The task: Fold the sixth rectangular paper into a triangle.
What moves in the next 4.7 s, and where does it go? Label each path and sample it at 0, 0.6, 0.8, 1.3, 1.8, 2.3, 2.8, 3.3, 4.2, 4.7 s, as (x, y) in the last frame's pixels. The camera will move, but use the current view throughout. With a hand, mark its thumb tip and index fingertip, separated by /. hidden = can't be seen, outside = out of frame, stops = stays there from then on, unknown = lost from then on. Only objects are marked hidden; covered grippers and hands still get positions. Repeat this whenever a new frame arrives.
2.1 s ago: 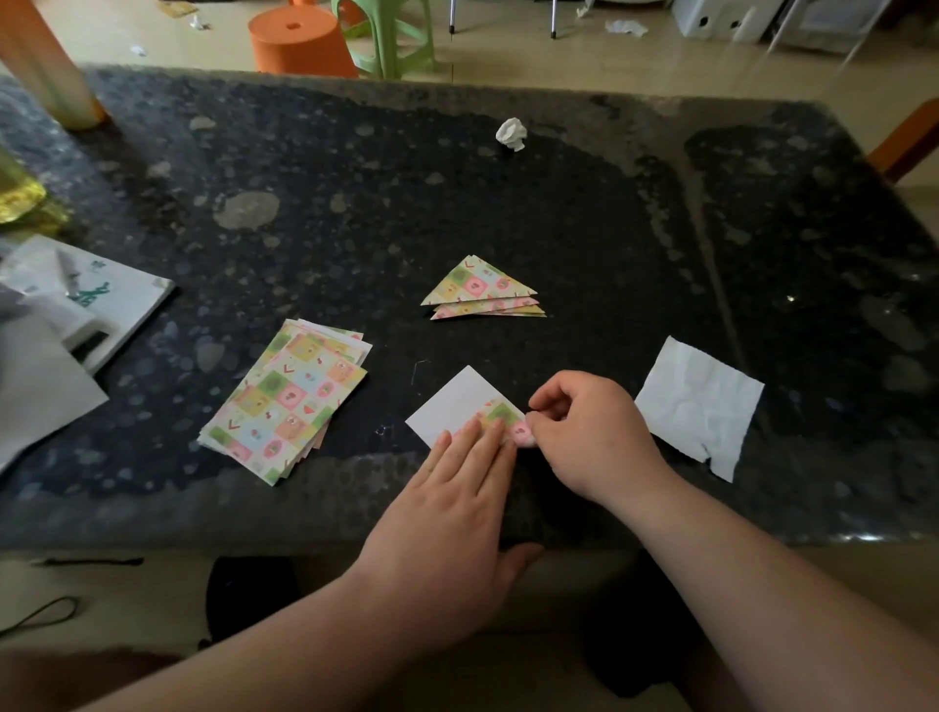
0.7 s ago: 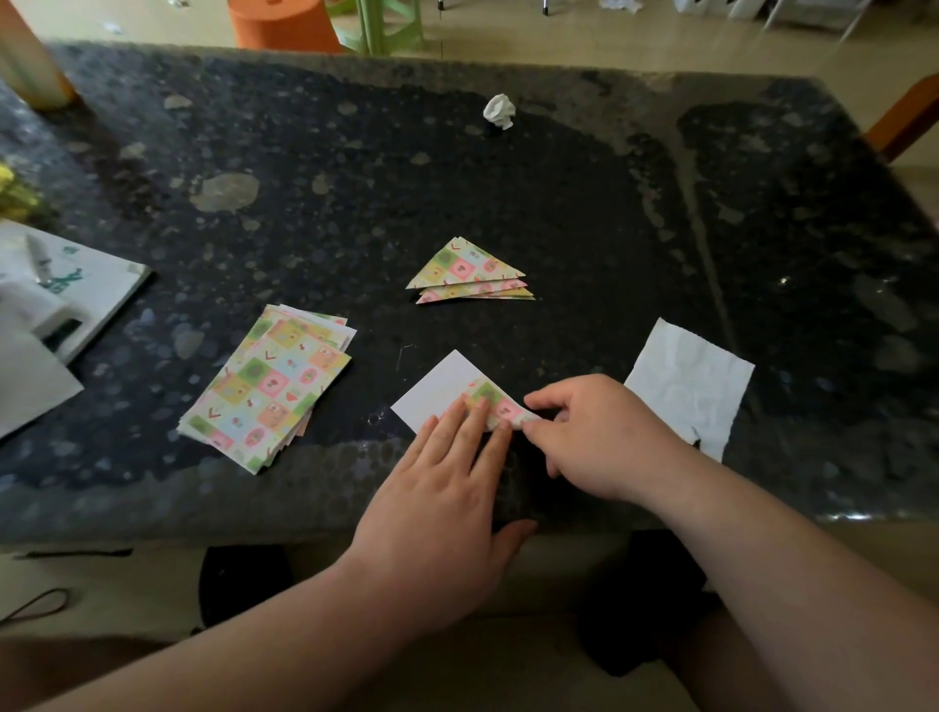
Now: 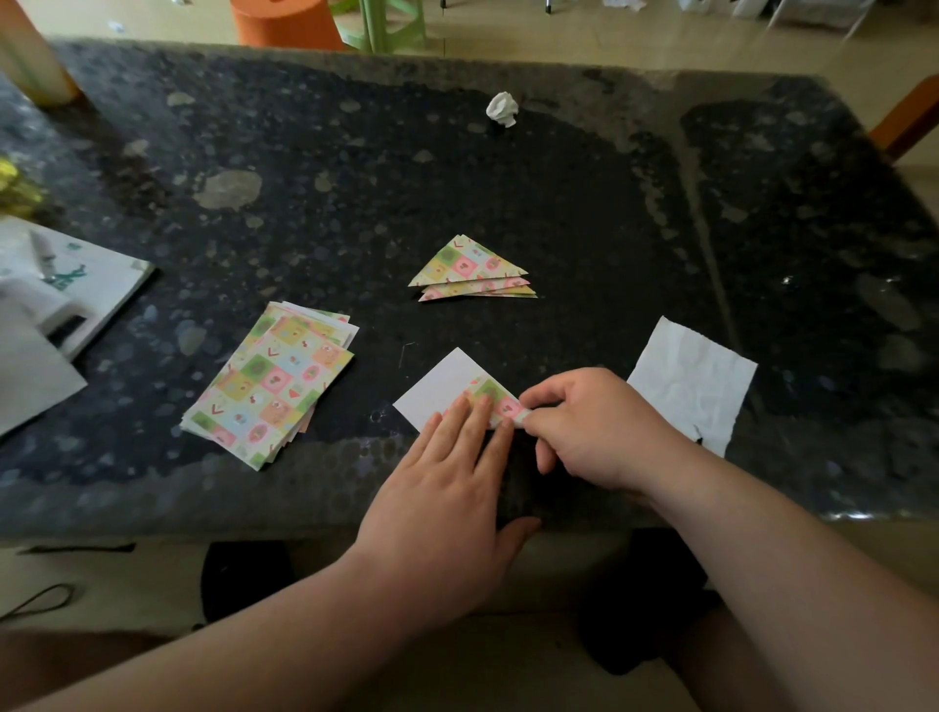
left hand: (549, 504)/(514, 392) (550, 503)/(514, 392) (548, 503)/(515, 392) (547, 502)/(511, 393) (557, 510)/(518, 398) (559, 509)/(518, 418) (560, 518)/(530, 416) (555, 516)/(524, 418) (560, 517)/(538, 417) (559, 516)/(534, 419)
right hand: (515, 399)/(507, 399) (514, 402)/(506, 400) (515, 403)/(507, 402) (533, 420)/(516, 394) (562, 473)/(536, 390) (582, 453)/(557, 427) (581, 452)/(540, 400) (579, 492)/(528, 408) (568, 449)/(544, 409) (565, 454)/(541, 432)

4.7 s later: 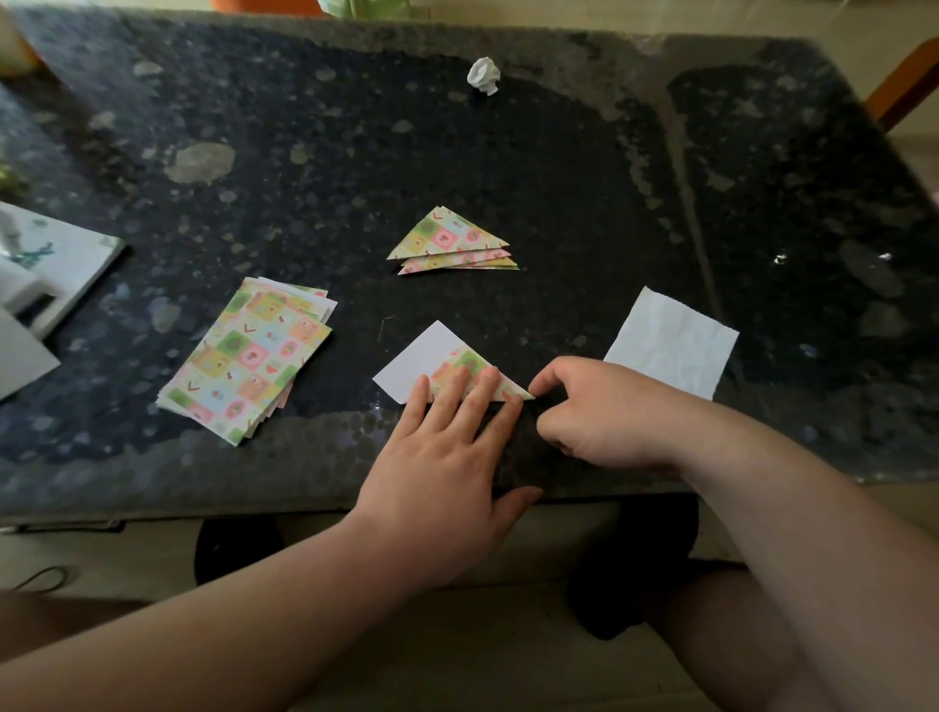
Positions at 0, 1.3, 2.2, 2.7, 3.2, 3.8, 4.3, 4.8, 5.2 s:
left hand: (537, 484)/(514, 391) (539, 480)/(510, 393) (538, 482)/(510, 394) (539, 481)/(514, 397) (541, 481)/(520, 390) (545, 479)/(517, 381) (535, 479)/(507, 370) (498, 454)/(464, 380) (429, 449)/(409, 382)
right hand: (543, 423)/(520, 402) (550, 415)/(529, 392) (544, 435)/(505, 386) (511, 400)/(477, 341) (501, 394)/(459, 357) (550, 417)/(487, 370) (531, 458)/(481, 357) (549, 450)/(486, 367) (550, 446)/(486, 373)

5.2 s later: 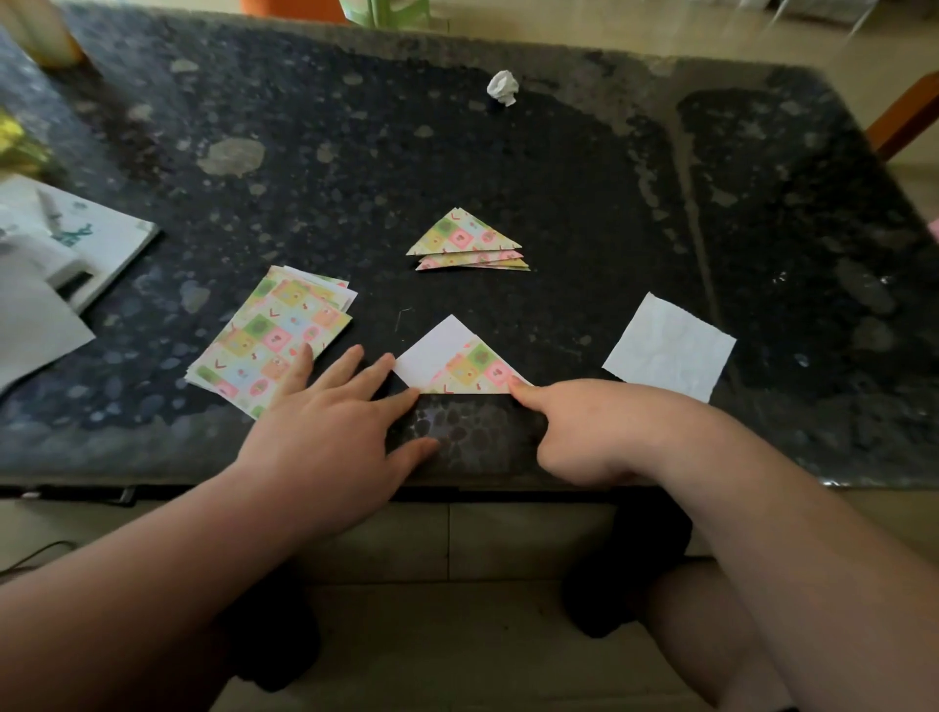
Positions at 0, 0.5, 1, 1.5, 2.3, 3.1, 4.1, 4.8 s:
patterned paper sheet with white back: (459, 363) (462, 361) (464, 361) (466, 362) (469, 362) (489, 374) (535, 414) (547, 360)
left hand: (443, 430)/(425, 370) (472, 379)/(457, 382) (481, 380)/(457, 385) (482, 382)/(457, 385) (487, 383)/(452, 352) (509, 314)/(524, 318) (495, 303)/(525, 298) (465, 321)/(472, 306)
right hand: (556, 433)/(498, 364) (518, 395)/(506, 395) (490, 380)/(508, 404) (567, 395)/(582, 413) (541, 392)/(544, 399) (509, 313)/(531, 324) (524, 342)/(525, 346) (536, 331)/(558, 328)

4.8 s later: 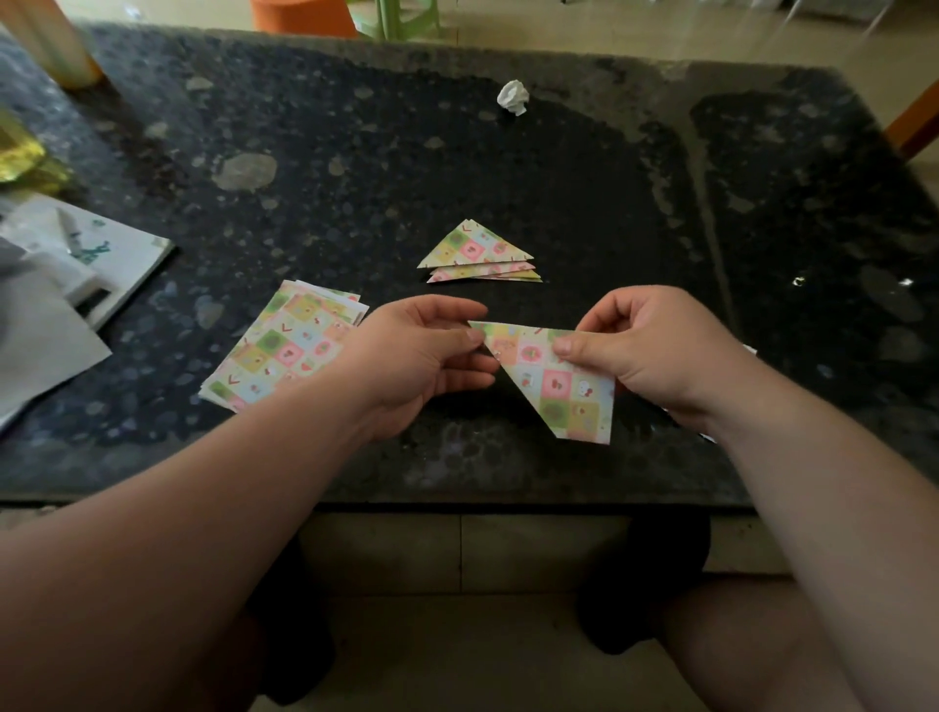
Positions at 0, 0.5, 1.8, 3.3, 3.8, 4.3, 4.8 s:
patterned paper sheet with white back: (560, 376) (541, 409) (530, 410) stops
left hand: (477, 336)/(484, 321) (470, 374)/(462, 369) (522, 494)/(482, 383) (525, 501)/(498, 387) (523, 500)/(498, 389) (522, 498)/(496, 389) (532, 509)/(501, 393)
right hand: (550, 346)/(571, 343) (520, 379)/(531, 377) (509, 384)/(524, 387) (491, 374)/(493, 383) stops

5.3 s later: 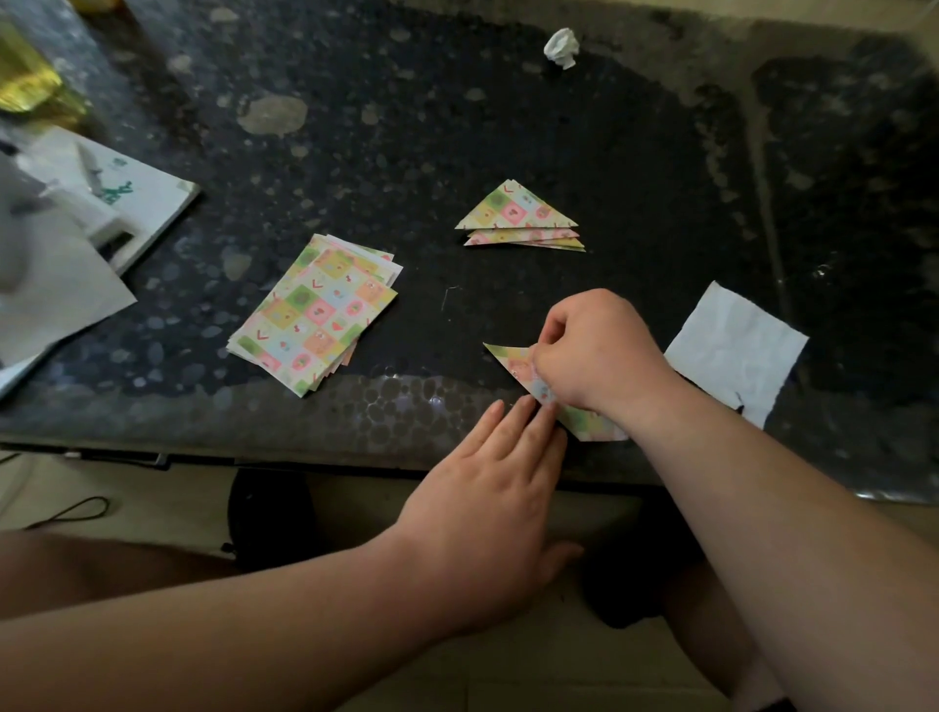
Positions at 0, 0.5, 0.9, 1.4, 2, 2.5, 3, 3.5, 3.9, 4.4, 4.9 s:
patterned paper sheet with white back: (566, 389) (567, 391) (568, 391) (570, 383) (569, 383) (569, 383) (568, 380) (572, 384) (590, 372) (557, 328) (535, 378)
left hand: (598, 531)/(575, 399) (589, 507)/(563, 394) (603, 531)/(594, 403) (590, 544)/(592, 401) (577, 544)/(601, 403) (579, 454)/(540, 337) (463, 327)/(460, 300) (502, 346)/(487, 351) (516, 320)/(505, 316) (460, 299)/(472, 304) (532, 434)/(539, 393)
right hand: (538, 344)/(533, 348) (536, 348)/(533, 347) (535, 346)/(534, 347) (597, 348)/(586, 323) (590, 443)/(566, 330) (587, 441)/(567, 330) (598, 431)/(561, 327) (561, 390)/(582, 318) (576, 359)/(594, 293) (594, 339)/(592, 336) (561, 395)/(545, 400)

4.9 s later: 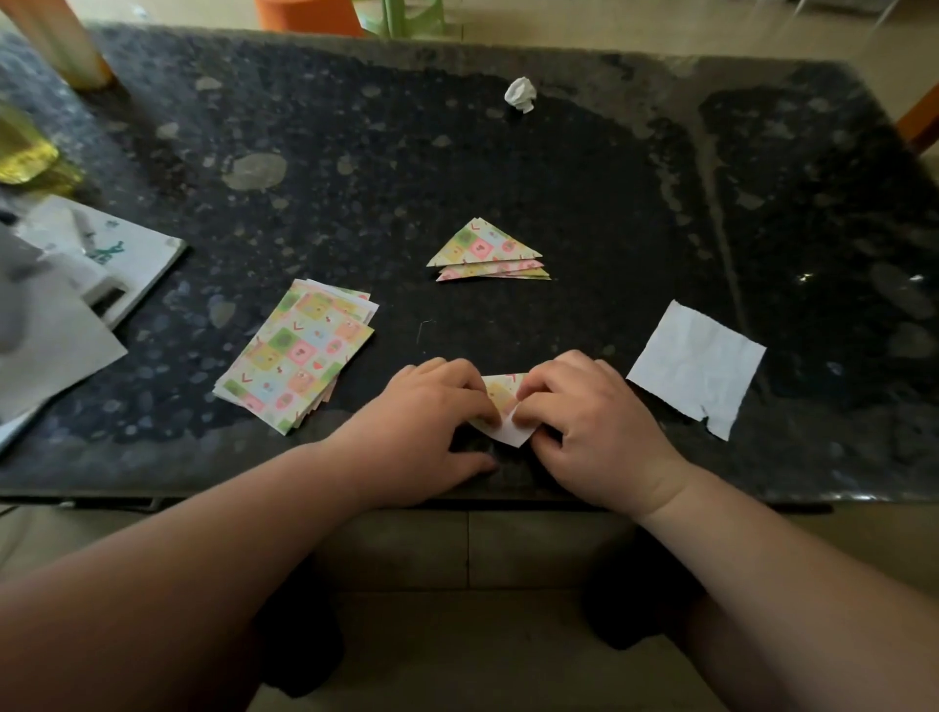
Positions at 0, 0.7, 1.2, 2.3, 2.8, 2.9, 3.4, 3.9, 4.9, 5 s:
patterned paper sheet with white back: (505, 404) (481, 406) (481, 405) (460, 407) (457, 408) (455, 412) (457, 414) (459, 413) (495, 390) (494, 395)
left hand: (504, 457)/(510, 417) (459, 430)/(476, 402) (483, 437)/(496, 415) (477, 514)/(468, 462) (483, 515)/(496, 417) (482, 514)/(495, 417) (476, 503)/(500, 417) (443, 495)/(470, 428) (456, 426)/(477, 415) (455, 427)/(474, 423)
right hand: (530, 418)/(517, 423) (538, 430)/(521, 418) (529, 422)/(516, 409) (487, 439)/(480, 418) (468, 384)/(466, 338) (470, 378)/(472, 349) (494, 364)/(503, 352) (512, 349)/(507, 350) (553, 343)/(546, 327) (552, 343)/(549, 326)

